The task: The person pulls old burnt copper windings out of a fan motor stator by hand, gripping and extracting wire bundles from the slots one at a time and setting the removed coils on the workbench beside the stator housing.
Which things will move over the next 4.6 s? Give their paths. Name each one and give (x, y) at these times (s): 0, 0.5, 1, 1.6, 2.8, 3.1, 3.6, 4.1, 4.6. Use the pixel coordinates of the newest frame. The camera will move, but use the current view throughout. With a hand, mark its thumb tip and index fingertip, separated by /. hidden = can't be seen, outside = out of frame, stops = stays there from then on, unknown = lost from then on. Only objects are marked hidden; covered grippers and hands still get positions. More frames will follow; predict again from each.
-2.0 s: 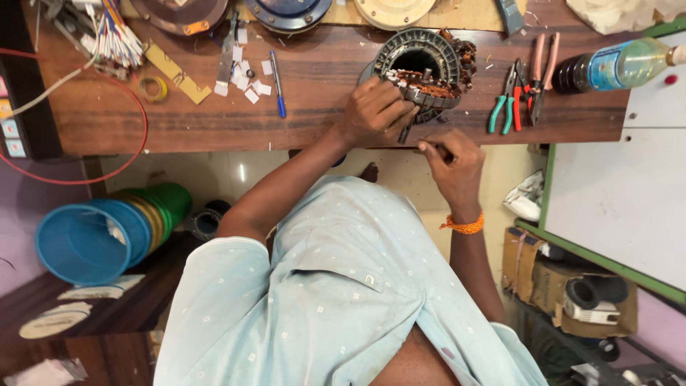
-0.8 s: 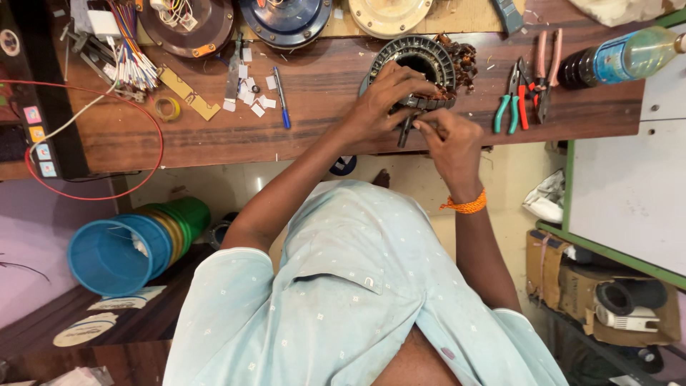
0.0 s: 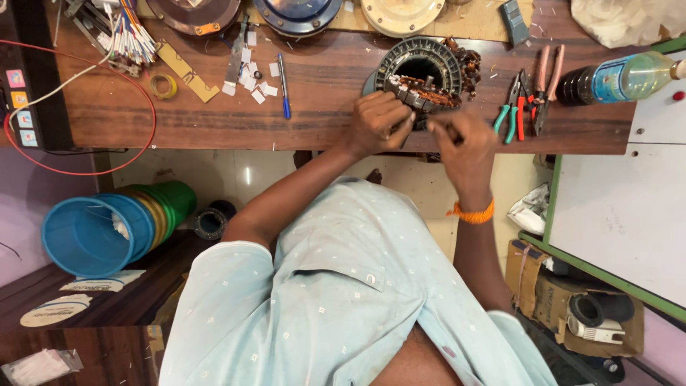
left hand: (411, 114)/(402, 119) (418, 114)/(413, 109) (418, 114)/(436, 80) (416, 130)/(427, 123) (418, 110)/(439, 68) (418, 113)/(432, 88) (412, 118)/(408, 115) (415, 107)/(406, 110) (416, 111)/(436, 70)
right hand: (430, 125)/(436, 119) (443, 74)/(446, 72) (432, 123)/(442, 120) (419, 132)/(422, 132) (447, 106)/(450, 105) (424, 123)/(432, 120) (424, 144)/(429, 140) (438, 78)/(441, 73) (427, 118)/(433, 113)

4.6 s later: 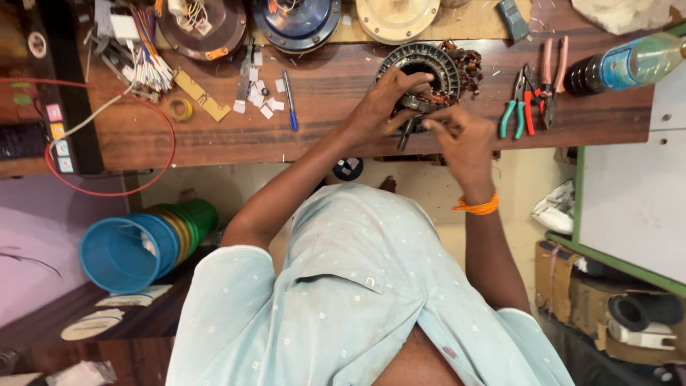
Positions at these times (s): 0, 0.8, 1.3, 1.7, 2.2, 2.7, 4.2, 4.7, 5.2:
fan stator with copper windings and shaft: (422, 105) (418, 99) (425, 98) (424, 108) (423, 106) (417, 99) (424, 102) (419, 95) (411, 94)
left hand: (418, 116)/(433, 74) (410, 115)/(404, 116) (422, 119)/(420, 103) (418, 120)/(434, 74) (410, 133)/(418, 125) (409, 114)/(399, 118) (417, 109)/(435, 92) (402, 129)/(412, 115) (411, 107)/(401, 115)
right hand: (429, 121)/(435, 116) (438, 112)/(441, 106) (443, 81)/(445, 80) (429, 130)/(435, 126) (418, 137)/(422, 134) (430, 94)/(436, 91) (416, 129)/(418, 126) (428, 143)/(432, 141) (423, 79)/(426, 75)

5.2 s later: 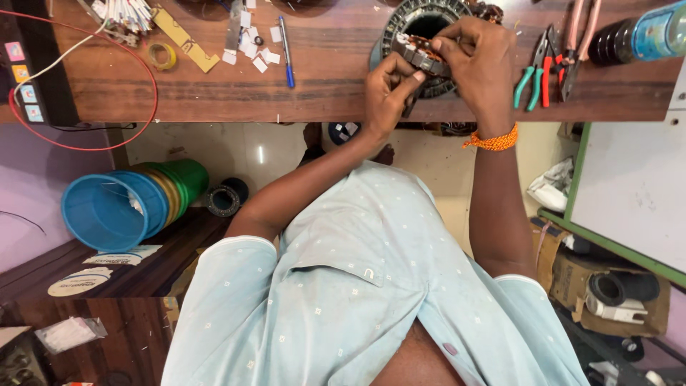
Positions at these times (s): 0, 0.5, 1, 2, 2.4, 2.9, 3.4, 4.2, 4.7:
fan stator with copper windings and shaft: (423, 57) (435, 69) (440, 70) (437, 62) (437, 72) (442, 69) (430, 61) (439, 70) (439, 70)
left hand: (421, 73)/(410, 81) (431, 85)/(445, 41) (423, 93)/(440, 83) (424, 77)/(415, 77) (431, 87)/(452, 42) (424, 102)/(436, 92) (429, 81)/(420, 83) (430, 84)/(452, 41) (428, 104)/(440, 93)
right hand: (439, 40)/(443, 36) (465, 62)/(468, 59) (422, 95)/(430, 95) (462, 43)/(465, 39) (462, 86)/(466, 81) (420, 103)/(426, 102) (448, 63)/(456, 57) (447, 92)/(456, 88) (428, 108)/(433, 109)

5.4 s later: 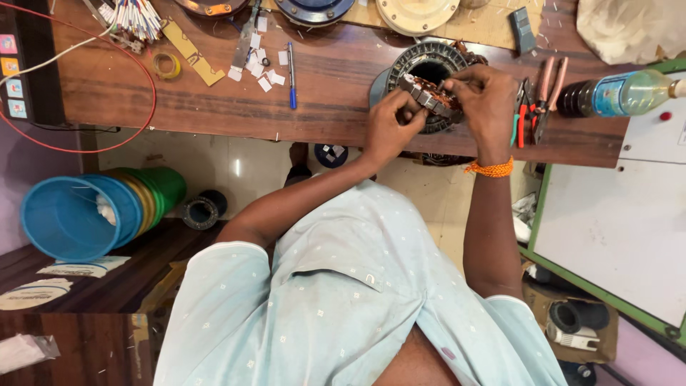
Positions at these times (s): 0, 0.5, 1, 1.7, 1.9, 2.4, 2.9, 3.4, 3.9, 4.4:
fan stator with copper windings and shaft: (428, 98) (433, 111) (437, 115) (431, 107) (429, 106) (419, 100) (426, 103) (432, 114) (435, 116) (431, 106)
left hand: (424, 113)/(411, 115) (424, 122)/(446, 89) (428, 126)/(441, 102) (420, 132)/(434, 126) (417, 136)/(428, 130) (412, 115)/(404, 115) (418, 116)/(409, 117) (421, 125)/(445, 85) (420, 136)/(435, 132) (421, 127)/(419, 124)
right hand: (449, 82)/(455, 78) (454, 137)/(456, 131) (442, 140)/(443, 134) (420, 137)/(422, 137) (417, 142)/(420, 139) (434, 96)/(440, 91) (440, 84)/(445, 83) (446, 133)/(450, 133) (422, 138)/(425, 137) (437, 142)/(443, 140)

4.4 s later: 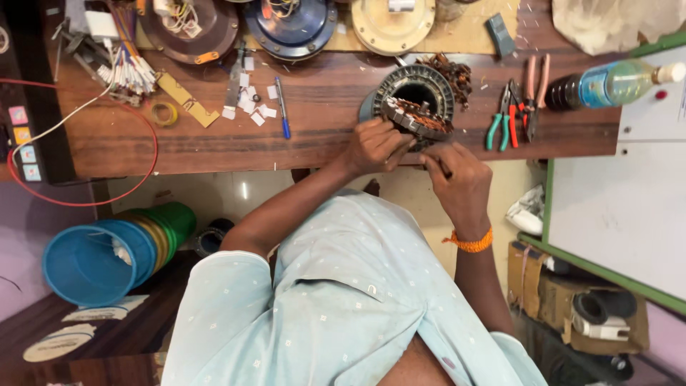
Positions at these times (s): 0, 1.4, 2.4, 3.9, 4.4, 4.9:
left hand: (410, 141)/(407, 138) (399, 152)/(412, 146) (409, 127)/(400, 125) (414, 139)/(411, 134) (418, 125)/(412, 130) (419, 139)/(439, 98)
right hand: (425, 154)/(431, 151) (414, 150)/(416, 148) (430, 101)/(434, 98) (434, 139)/(442, 135) (437, 101)/(442, 101) (442, 142)/(444, 138)

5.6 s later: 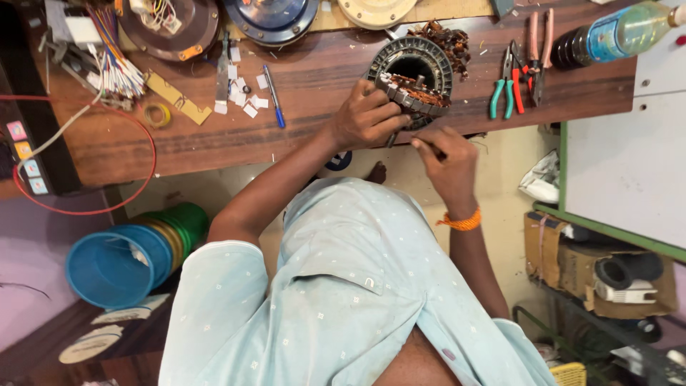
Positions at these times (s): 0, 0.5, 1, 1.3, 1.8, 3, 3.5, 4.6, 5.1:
left hand: (403, 128)/(404, 118) (403, 106)/(395, 110) (412, 116)/(420, 68) (411, 120)/(428, 78) (408, 135)/(413, 124) (416, 113)/(423, 57) (404, 117)/(425, 100) (410, 111)/(410, 98) (407, 116)/(423, 84)
right hand: (414, 141)/(418, 136) (424, 76)/(427, 72) (459, 98)/(461, 94) (416, 133)/(421, 131) (413, 136)/(416, 134) (437, 108)/(441, 103) (403, 124)/(407, 123) (429, 73)/(431, 71) (418, 121)/(427, 118)

